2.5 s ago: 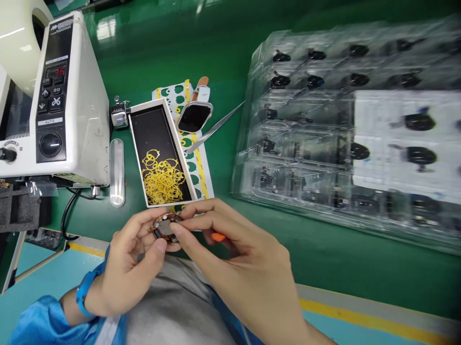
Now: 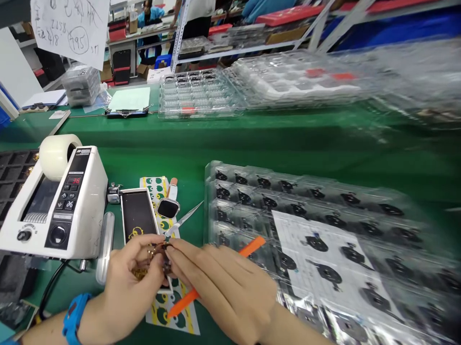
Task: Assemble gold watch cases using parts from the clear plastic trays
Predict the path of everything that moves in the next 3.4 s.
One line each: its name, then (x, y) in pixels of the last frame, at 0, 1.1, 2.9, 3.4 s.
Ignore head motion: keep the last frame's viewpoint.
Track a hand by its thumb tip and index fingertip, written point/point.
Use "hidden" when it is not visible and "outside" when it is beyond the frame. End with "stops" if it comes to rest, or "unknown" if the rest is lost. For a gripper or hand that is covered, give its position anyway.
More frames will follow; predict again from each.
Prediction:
orange plastic pry stick: (216, 278) (204, 291) hidden (197, 272)
gold watch case: (158, 255) (154, 265) hidden (154, 290)
left hand: (165, 255)/(169, 244) (176, 264)/(155, 258) (61, 287)/(70, 306) (149, 267)/(150, 295)
right hand: (181, 266)/(165, 254) (180, 259)/(172, 274) unknown

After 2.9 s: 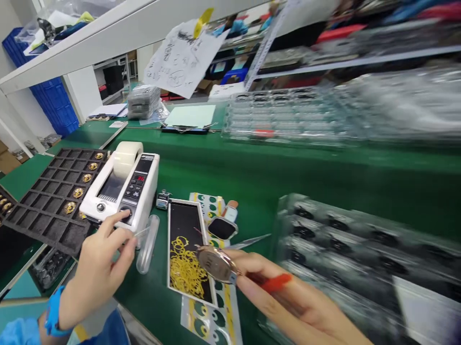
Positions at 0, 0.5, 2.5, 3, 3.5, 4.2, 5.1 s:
orange plastic pry stick: hidden (266, 277) (306, 164) (379, 298) (276, 294) (262, 293) (312, 314)
gold watch case: hidden (212, 273) (445, 209) stops
gold watch case: (70, 207) (70, 207) (71, 208) (183, 262) (180, 231) (190, 239) (183, 255)
left hand: (129, 245)/(135, 260) (208, 259)/(206, 283) (73, 203)/(72, 206) (176, 257)/(182, 248) (178, 237)/(181, 217) (191, 243)/(191, 221) (198, 256)/(196, 252)

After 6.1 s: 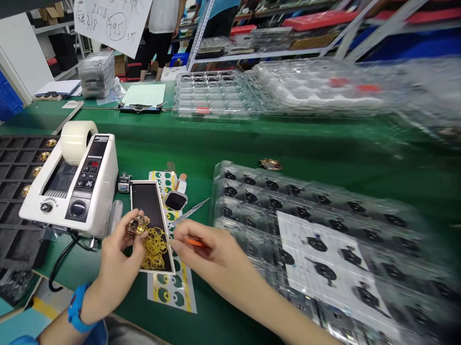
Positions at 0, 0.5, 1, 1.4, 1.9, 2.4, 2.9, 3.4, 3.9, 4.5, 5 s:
orange plastic pry stick: (196, 243) (266, 182) (249, 180) (283, 173) (234, 228) (196, 235) (202, 229) (196, 231) (181, 237) (205, 277) (207, 271)
gold watch case: (138, 226) (127, 221) (130, 223) (132, 222) (160, 228) (147, 238) (162, 234) (164, 236) (159, 235) (149, 242) (157, 251)
small round dark watch component: hidden hidden hidden (254, 181) (195, 222) (168, 245) (164, 235) (164, 236) (160, 234) (149, 239) hidden
left hand: (141, 233)/(140, 212) (136, 226)/(125, 204) (137, 229)/(130, 206) (140, 229)/(133, 206) (181, 250)/(178, 239) (161, 243)/(168, 246) (165, 247)/(161, 212) (168, 250)/(168, 217) (167, 238)/(162, 224) (151, 239)/(150, 243) (163, 250)/(158, 237)
right hand: (173, 240)/(178, 255) (259, 189)/(259, 192) (240, 192)/(244, 188) (249, 180)/(251, 182) (199, 223)/(197, 227) (171, 235)/(177, 251) (171, 229)/(172, 242) (172, 228)/(174, 244) (173, 231)/(171, 241) (169, 255)/(162, 251) (170, 251)/(164, 245)

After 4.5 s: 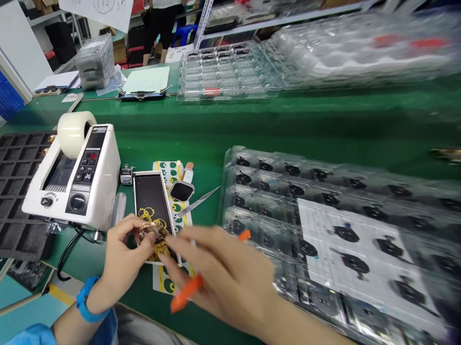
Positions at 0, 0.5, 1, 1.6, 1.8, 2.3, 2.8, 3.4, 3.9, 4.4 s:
orange plastic pry stick: (210, 271) (213, 264) (210, 266) (205, 269) (208, 272) (210, 274) (217, 282) (213, 280) (202, 267) (211, 267)
gold watch case: (152, 235) (159, 244) (157, 247) (156, 250) (157, 252) (158, 254) (160, 256) (161, 254) (156, 244) (150, 251)
left hand: (154, 231)/(153, 236) (166, 243)/(161, 230) (159, 249)/(169, 233) (158, 251)/(166, 238) (158, 254)/(167, 240) (160, 257)/(168, 242) (163, 260)/(170, 245) (161, 259)/(170, 244) (164, 243)/(161, 241) (159, 244)/(149, 245)
right hand: (171, 249)/(165, 244) (173, 244)/(166, 237) (176, 257)/(165, 242) (174, 262)/(163, 248) (175, 263)/(166, 250) (180, 273)/(164, 253) (185, 278)/(168, 258) (181, 274)/(166, 255) (169, 256)/(163, 246) (176, 249)/(163, 245)

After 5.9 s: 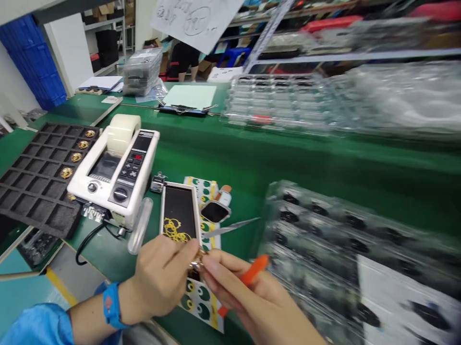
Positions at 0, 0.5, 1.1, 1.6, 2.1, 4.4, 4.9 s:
orange plastic pry stick: (245, 281) (251, 276) (258, 269) (253, 268) (251, 266) (435, 262) (307, 262)
gold watch case: (197, 263) (201, 264) (207, 266) (208, 270) (209, 270) (261, 173) (261, 173)
gold watch case: hidden (66, 197) (66, 197) hidden hidden (119, 256) (160, 226)
piece of clear tape: (93, 212) (93, 214) (135, 237) hidden hidden hidden hidden
left hand: (182, 255)/(203, 242) (92, 218)/(108, 227) (131, 247)/(131, 271) (202, 267)/(195, 288) (198, 265)/(191, 287) (100, 235)/(97, 229) (157, 226)/(160, 210)

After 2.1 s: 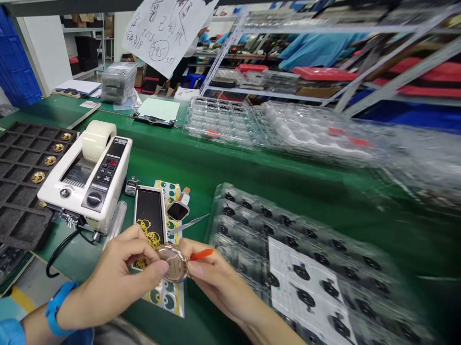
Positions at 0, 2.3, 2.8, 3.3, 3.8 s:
orange plastic pry stick: (201, 255) (292, 237) (232, 246) (194, 252) (167, 256)
gold watch case: (172, 263) (205, 179) (205, 179) (205, 179) hidden
gold watch case: hidden (94, 261) (132, 227) (140, 231) (142, 234)
left hand: (163, 260)/(157, 280) (74, 242)/(70, 236) (129, 227)/(132, 212) (138, 231)/(140, 213) (148, 230)/(145, 219)
right hand: (187, 260)/(188, 273) (286, 217)/(228, 228) unknown

